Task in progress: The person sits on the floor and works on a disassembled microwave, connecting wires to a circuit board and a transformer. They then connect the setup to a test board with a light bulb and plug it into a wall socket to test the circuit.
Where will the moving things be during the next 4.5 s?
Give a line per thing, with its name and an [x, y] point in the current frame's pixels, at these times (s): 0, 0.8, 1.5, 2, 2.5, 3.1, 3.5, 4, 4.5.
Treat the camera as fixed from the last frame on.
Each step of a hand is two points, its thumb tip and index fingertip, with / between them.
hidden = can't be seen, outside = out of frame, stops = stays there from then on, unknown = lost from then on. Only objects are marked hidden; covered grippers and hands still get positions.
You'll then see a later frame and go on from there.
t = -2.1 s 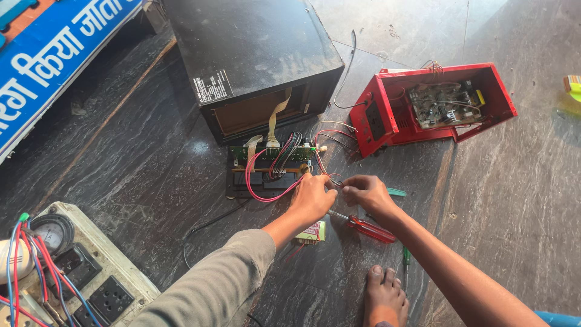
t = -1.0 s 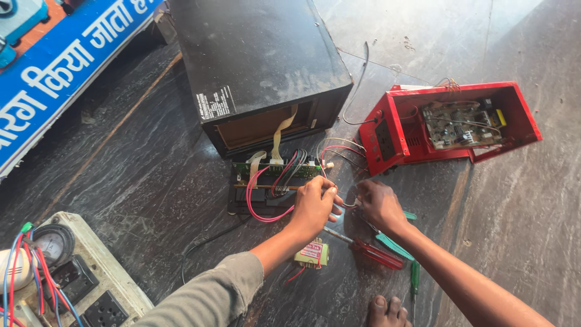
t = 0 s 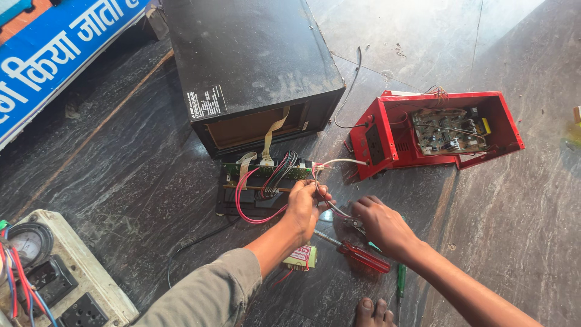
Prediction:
red, black and white wire bundle: [330, 202] [343, 184] [349, 202] [348, 212] [349, 206] [345, 207] stops
left hand: [314, 183]/[317, 183] [330, 188]/[332, 189] [325, 185]/[327, 185] [340, 191]/[340, 191] [339, 191]/[339, 193] [339, 193]/[340, 194] [341, 192]/[341, 194] [340, 193]/[342, 195] [335, 190]/[339, 192]
right hand: [359, 223]/[356, 214] [348, 177]/[343, 165] [365, 190]/[375, 176] [352, 181]/[364, 164] [358, 178]/[352, 174] [348, 201]/[344, 200] [348, 202]/[344, 199] [347, 196]/[344, 176] [353, 199]/[335, 183]

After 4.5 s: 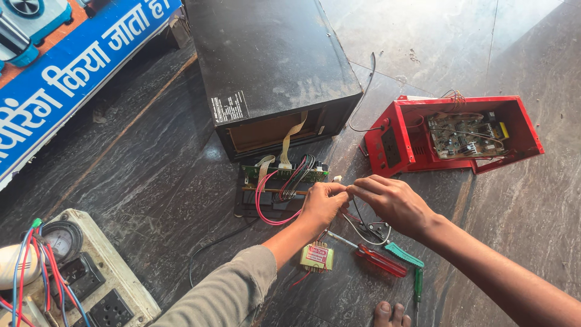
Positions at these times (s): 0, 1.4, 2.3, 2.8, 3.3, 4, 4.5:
red, black and white wire bundle: [355, 211] [350, 218] [348, 217] [344, 214] [336, 212] [349, 205] [345, 199]
left hand: [348, 194]/[352, 196] [352, 202]/[353, 203] [348, 204]/[348, 203] [344, 204]/[341, 201] [337, 195]/[337, 194] [344, 192]/[341, 189] [340, 184]/[337, 185]
right hand: [367, 203]/[349, 187] [365, 210]/[357, 196] [366, 216]/[360, 203] [354, 207]/[358, 202] [347, 208]/[345, 198] [356, 192]/[357, 191] [364, 194]/[351, 183]

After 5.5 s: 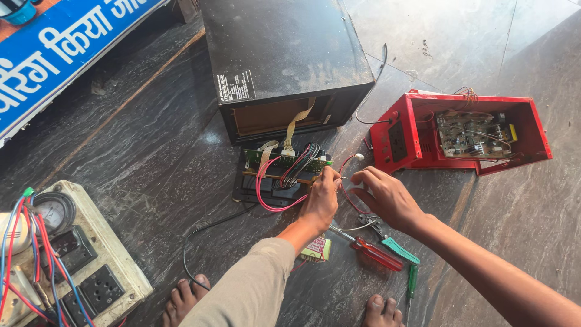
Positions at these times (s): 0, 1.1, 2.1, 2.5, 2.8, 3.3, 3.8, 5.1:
red, black and white wire bundle: [347, 193] [344, 190] [335, 190] [341, 196] [341, 200] [338, 201] [334, 201] [338, 204]
left hand: [338, 179]/[336, 179] [329, 176]/[332, 179] [327, 187]/[325, 195] [330, 183]/[330, 185] [330, 177]/[330, 182] [329, 176]/[331, 184] [326, 182]/[323, 184] [332, 186]/[334, 192]
right hand: [353, 193]/[356, 181] [365, 183]/[361, 184] [337, 212]/[339, 209] [384, 201]/[399, 182] [378, 190]/[380, 187] [360, 198]/[355, 193] [350, 207]/[344, 202] [348, 213]/[344, 211]

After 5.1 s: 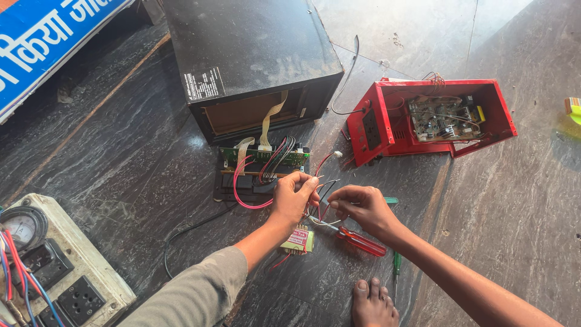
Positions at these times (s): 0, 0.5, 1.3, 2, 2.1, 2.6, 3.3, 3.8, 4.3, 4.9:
left hand: [316, 179]/[318, 185] [325, 186]/[329, 191] [299, 178]/[302, 181] [310, 179]/[314, 185] [311, 178]/[315, 183] [320, 189]/[316, 183] [318, 184]/[317, 182] [321, 187]/[321, 183] [318, 189]/[319, 185] [325, 188]/[328, 186]
right hand: [333, 205]/[329, 203] [342, 193]/[338, 189] [326, 194]/[321, 191] [323, 185]/[321, 182] [323, 185]/[320, 182] [323, 183]/[325, 181] [328, 190]/[329, 182] [327, 192]/[328, 184] [327, 190]/[324, 197] [334, 198]/[335, 190]

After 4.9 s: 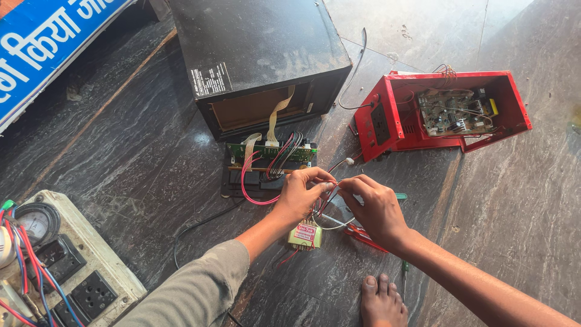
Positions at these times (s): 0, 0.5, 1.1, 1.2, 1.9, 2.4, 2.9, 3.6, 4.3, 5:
right hand: [341, 194]/[342, 186] [338, 188]/[339, 183] [338, 189]/[334, 195] [336, 192]/[332, 197] [339, 198]/[340, 190] [343, 191]/[341, 185] [335, 192]/[335, 185] [338, 191]/[338, 183] [337, 189]/[338, 181] [331, 184]/[335, 178]

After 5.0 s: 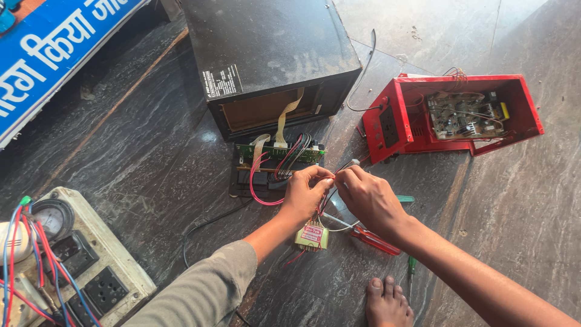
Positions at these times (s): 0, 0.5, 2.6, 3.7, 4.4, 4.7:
red, black and white wire bundle: [330, 186] [337, 190] [334, 212] stops
right hand: [338, 186]/[342, 180] [350, 192]/[352, 186] [354, 151]/[359, 154] [333, 137]/[356, 96] [387, 130]/[411, 92] [371, 165]/[374, 128]

